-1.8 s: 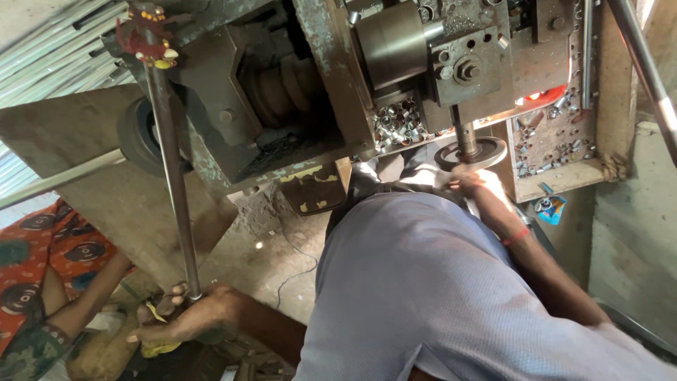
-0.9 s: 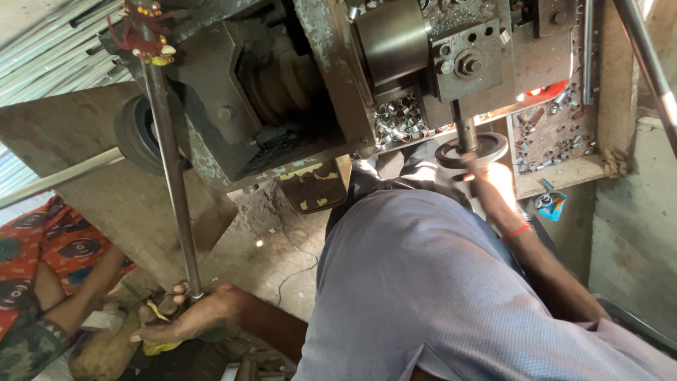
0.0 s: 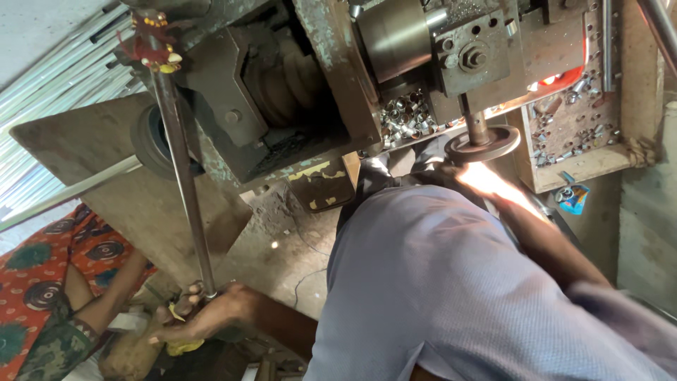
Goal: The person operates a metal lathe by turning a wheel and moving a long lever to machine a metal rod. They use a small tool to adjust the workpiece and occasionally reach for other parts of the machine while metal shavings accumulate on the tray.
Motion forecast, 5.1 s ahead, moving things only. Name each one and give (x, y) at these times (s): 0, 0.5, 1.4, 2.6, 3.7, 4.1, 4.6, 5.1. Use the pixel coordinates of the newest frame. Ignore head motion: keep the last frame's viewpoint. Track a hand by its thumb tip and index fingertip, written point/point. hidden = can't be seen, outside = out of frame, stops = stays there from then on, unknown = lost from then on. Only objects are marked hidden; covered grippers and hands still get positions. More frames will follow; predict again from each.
long steel lever: (185, 182) (184, 183) (181, 184) (181, 186) (186, 183) (199, 180) (193, 181) (189, 182)
left hand: (151, 335)/(161, 307) (147, 336)/(156, 305) (151, 336)/(159, 307) (150, 335)/(162, 308) (155, 335)/(162, 306) (171, 330)/(176, 299) (163, 325)/(159, 313) (153, 333)/(162, 304)
right hand: (448, 167)/(450, 153) (483, 145)/(470, 158) (448, 149)/(445, 163) (453, 160)/(463, 167) (451, 141)/(452, 150) (455, 162)/(452, 153) (476, 152)/(481, 138) (532, 115)/(510, 152)

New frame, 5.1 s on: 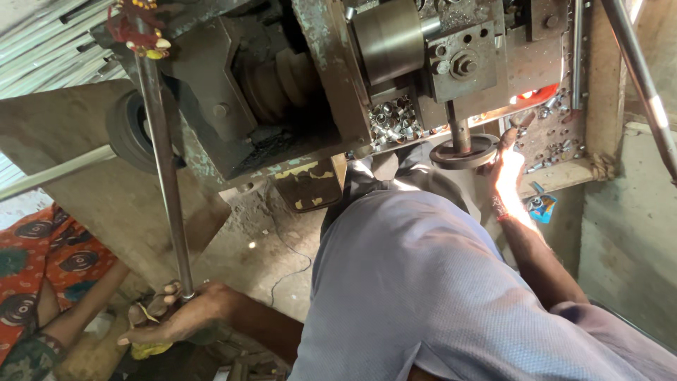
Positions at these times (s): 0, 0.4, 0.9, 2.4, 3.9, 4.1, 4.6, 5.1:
right hand: (516, 126)/(494, 161) (527, 120)/(495, 151) (461, 145)/(462, 149) (525, 118)/(494, 151) (463, 169)/(466, 156) (451, 167)/(454, 160) (526, 123)/(496, 154) (435, 164)/(446, 177)

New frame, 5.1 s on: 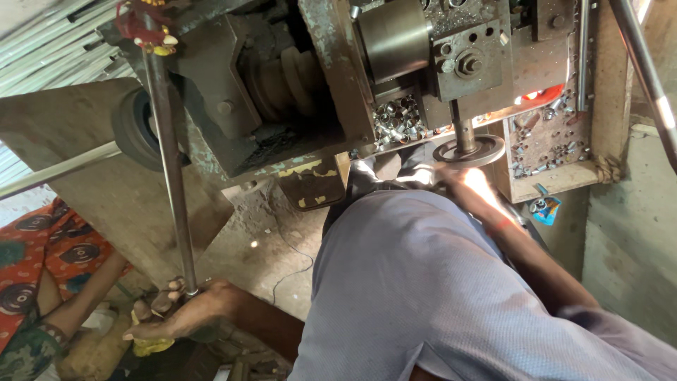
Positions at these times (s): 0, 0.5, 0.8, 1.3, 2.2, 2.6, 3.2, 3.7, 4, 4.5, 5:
left hand: (128, 334)/(140, 301) (137, 331)/(147, 302) (130, 334)/(142, 305) (131, 337)/(140, 305) (128, 335)/(143, 304) (130, 332)/(143, 301) (125, 335)/(143, 307) (128, 336)/(144, 306) (131, 335)/(148, 303) (136, 336)/(145, 303) (157, 327)/(144, 313)
right hand: (435, 162)/(446, 176) (447, 170)/(443, 165) (446, 162)/(443, 161) (455, 164)/(452, 169) (454, 161)/(452, 162) (467, 169)/(455, 167) (468, 165)/(455, 161) (524, 133)/(495, 159) (531, 125)/(496, 152) (453, 161)/(446, 158) (453, 164)/(447, 159)

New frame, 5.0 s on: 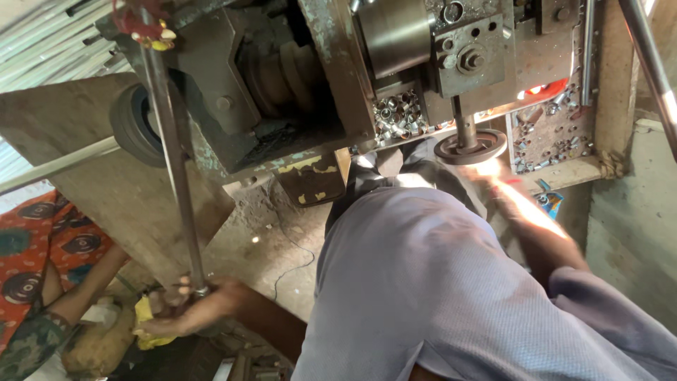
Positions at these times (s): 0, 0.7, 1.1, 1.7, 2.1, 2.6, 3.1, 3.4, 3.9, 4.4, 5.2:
left hand: (154, 319)/(142, 306) (124, 329)/(144, 298) (127, 329)/(145, 298) (129, 329)/(146, 297) (139, 326)/(153, 297) (127, 328)/(147, 297) (129, 331)/(142, 299) (130, 332)/(144, 299) (128, 331)/(147, 300) (143, 334)/(162, 297) (129, 335)/(145, 301)
right hand: (450, 158)/(444, 153) (447, 162)/(452, 160) (529, 118)/(498, 152) (437, 158)/(436, 156) (444, 172)/(439, 162) (470, 151)/(461, 156) (524, 126)/(498, 156) (531, 118)/(500, 149) (444, 156)/(446, 146) (461, 149)/(457, 143) (509, 134)/(489, 163)

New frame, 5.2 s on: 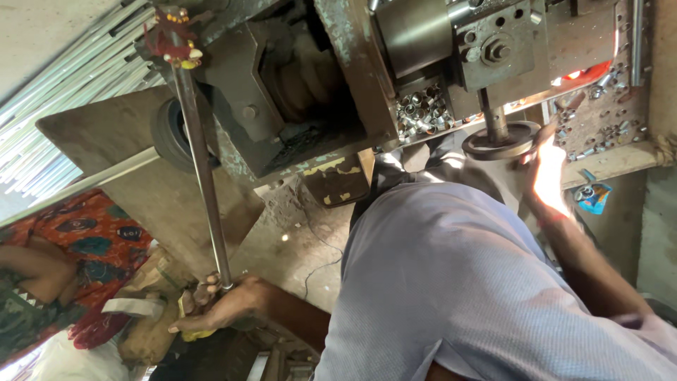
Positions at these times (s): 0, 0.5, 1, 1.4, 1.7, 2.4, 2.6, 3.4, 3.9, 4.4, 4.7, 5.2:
left hand: (169, 328)/(182, 297) (172, 328)/(186, 295) (170, 326)/(185, 295) (186, 327)/(199, 293) (169, 327)/(185, 295) (171, 329)/(184, 299) (172, 330)/(186, 298) (183, 326)/(195, 296) (172, 326)/(188, 296) stops
right hand: (540, 125)/(519, 157) (575, 103)/(537, 134) (502, 138)/(497, 140) (484, 146)/(475, 135) (484, 163)/(480, 161) (566, 107)/(532, 144) (576, 104)/(539, 136) (479, 161)/(473, 153) (502, 149)/(491, 144) (563, 114)/(534, 151) (567, 108)/(534, 146) (473, 156)/(479, 161)

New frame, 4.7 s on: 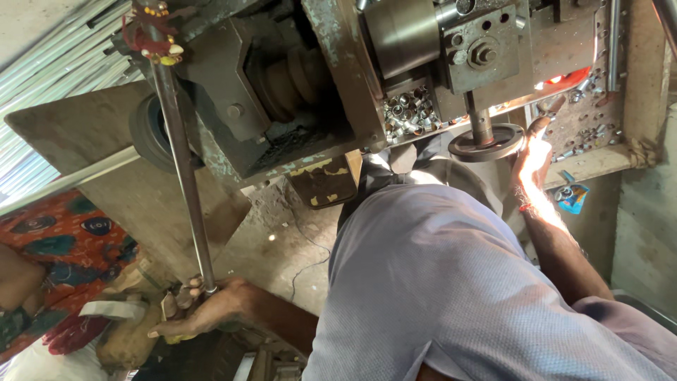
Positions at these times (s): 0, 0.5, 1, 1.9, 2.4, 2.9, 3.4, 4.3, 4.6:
left hand: (148, 333)/(165, 303) (149, 333)/(166, 300) (161, 331)/(179, 299) (149, 334)/(168, 302) (150, 332)/(166, 301) (151, 331)/(166, 298) (161, 334)/(186, 301) (150, 333)/(170, 303) (151, 334)/(171, 300)
right hand: (547, 112)/(515, 148) (457, 157)/(463, 163) (463, 160)/(457, 157) (509, 140)/(491, 156) (551, 109)/(517, 140) (456, 152)/(456, 156) (468, 151)/(455, 144) (540, 122)/(514, 156) (548, 110)/(517, 146)

